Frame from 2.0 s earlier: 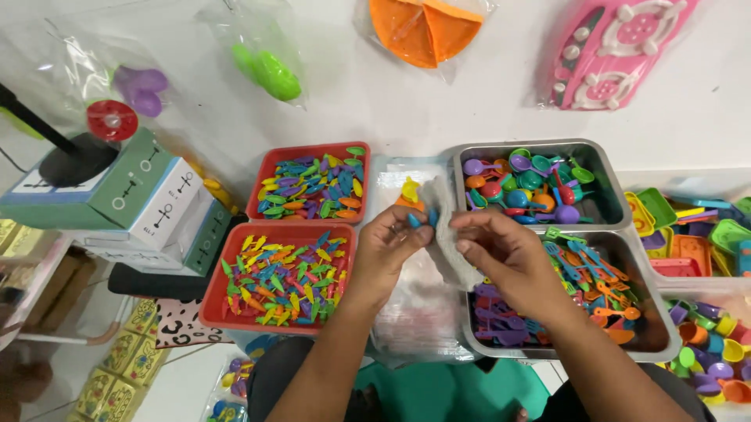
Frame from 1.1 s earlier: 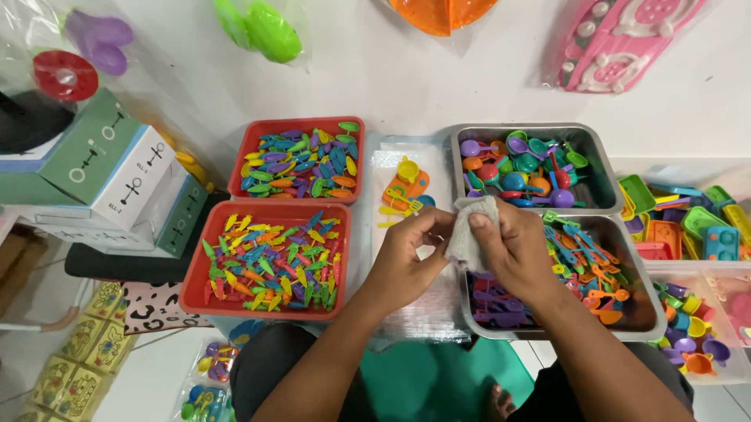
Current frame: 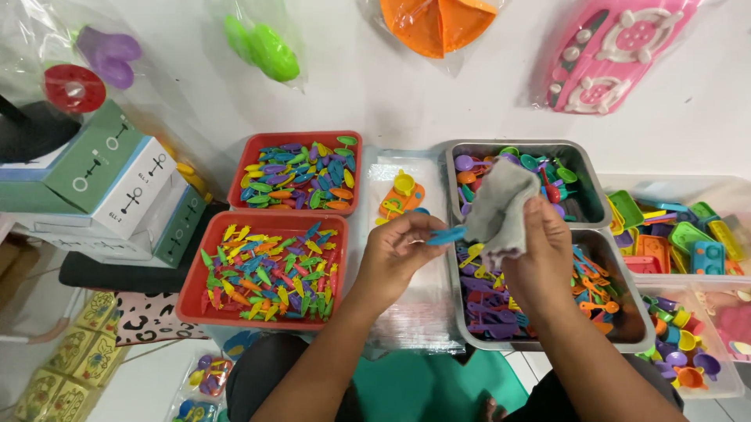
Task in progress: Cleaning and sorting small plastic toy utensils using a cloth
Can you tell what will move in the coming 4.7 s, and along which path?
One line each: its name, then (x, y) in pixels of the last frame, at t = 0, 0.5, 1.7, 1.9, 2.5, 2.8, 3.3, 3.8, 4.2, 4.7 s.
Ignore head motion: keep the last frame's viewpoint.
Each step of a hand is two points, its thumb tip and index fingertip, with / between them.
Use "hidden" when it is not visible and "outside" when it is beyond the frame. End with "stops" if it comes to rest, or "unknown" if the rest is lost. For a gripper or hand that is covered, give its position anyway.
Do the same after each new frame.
grey cloth: (502, 209) (476, 224) (522, 216) (524, 211) (516, 205) (499, 220) (493, 216) (493, 218) (491, 223) (453, 234)
small blue toy pieces: (446, 236) (470, 206) (446, 232) (425, 245) (410, 239) (410, 239) (410, 239) (410, 239) (410, 239) hidden
small yellow toy pieces: hidden hidden hidden hidden hidden hidden hidden hidden (240, 240) (435, 235)
left hand: (446, 242)/(444, 224) (456, 238)/(446, 215) (440, 233)/(436, 225) (423, 242)/(423, 233) (299, 241)/(311, 233) (241, 261)/(251, 241) (223, 253)/(230, 240) (227, 253)/(240, 241) (229, 238)/(238, 211) (429, 239)/(427, 208)
right hand: (530, 198)/(505, 196) (492, 213)/(477, 211) (567, 182)/(506, 202) (547, 197)/(509, 185) (537, 196)/(530, 197) (508, 203)/(504, 204) (513, 251)/(501, 200) (516, 231)/(501, 204) (498, 208)/(501, 207) (492, 216)/(446, 221)

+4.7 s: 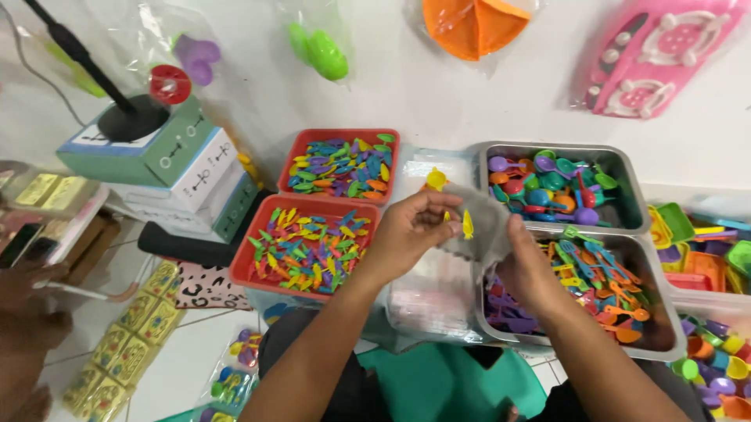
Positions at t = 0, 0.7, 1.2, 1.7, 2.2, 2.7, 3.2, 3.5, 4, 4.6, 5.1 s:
grey cloth: (481, 225) (484, 234) (481, 246) (486, 245) (495, 244) (468, 230) (517, 228) (488, 233) (498, 240) (520, 225) (507, 221)
small yellow toy pieces: (462, 223) hidden hidden hidden (471, 241) (457, 208) (467, 210) (473, 211) (465, 226) (438, 230) (432, 233)
left hand: (456, 225)/(457, 197) (467, 235)/(467, 210) (463, 241)/(464, 231) (460, 239)/(458, 232) (456, 248)/(460, 240) (465, 223)/(459, 216) (456, 234)/(463, 213) (472, 230)/(470, 205) (463, 222)/(462, 206) (448, 236)/(443, 218) unknown
right hand: (519, 209)/(475, 214) (488, 221)/(478, 221) (476, 228)/(475, 227) (483, 224)/(480, 209) (495, 240)/(467, 219) (480, 227)/(461, 213) (520, 206)/(505, 221) (486, 219)/(488, 234) (487, 228)/(484, 225) (541, 212)/(536, 214) (524, 197)/(518, 198)

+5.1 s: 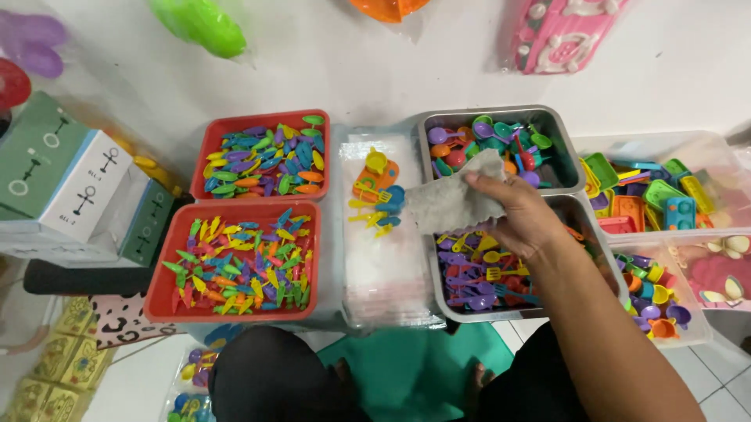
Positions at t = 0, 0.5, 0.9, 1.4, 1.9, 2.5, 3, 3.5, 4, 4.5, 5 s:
grey cloth: (454, 199) (475, 179) (450, 136) (418, 126) stops
clear plastic bag: hidden hidden hidden hidden (374, 238) (373, 234) (350, 217) (319, 252) (357, 199) (369, 216) (373, 196)
right hand: (469, 173)/(462, 173) (481, 164)/(487, 170) (461, 118)/(464, 120) (396, 241)/(393, 224) (393, 272)/(394, 267) (391, 235)/(385, 236) (399, 228)/(399, 228) (375, 274)/(358, 243) (390, 267)/(391, 250) (413, 221)/(410, 195) (452, 174)/(460, 142)

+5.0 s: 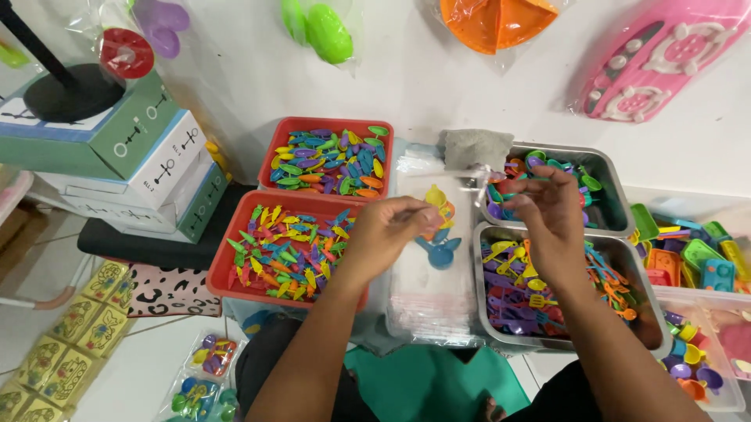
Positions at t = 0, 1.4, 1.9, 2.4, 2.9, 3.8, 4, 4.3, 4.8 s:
clear plastic bag: (446, 205) (423, 226) (431, 259) (444, 276) (453, 295) (459, 282) (457, 281) (460, 278) (464, 272)
orange toy stove: (439, 218) (468, 147) (477, 217) (536, 204) (504, 213) (498, 224) (495, 224) (496, 232) (489, 237)
left hand: (434, 216)/(440, 209) (412, 211)/(420, 206) (445, 232)/(449, 213) (463, 247)/(473, 242) (480, 256)/(484, 247) (478, 257)/(482, 250) (478, 255)/(483, 248) (480, 254)/(483, 250) (481, 247)/(484, 247)
right hand: (521, 197)/(533, 169) (481, 177)/(486, 126) (477, 250)/(485, 191) (540, 219)/(543, 204) (514, 223)/(515, 201) (509, 223)/(504, 198) (507, 225)/(506, 198) (496, 231)/(496, 212) (485, 246)/(482, 217)

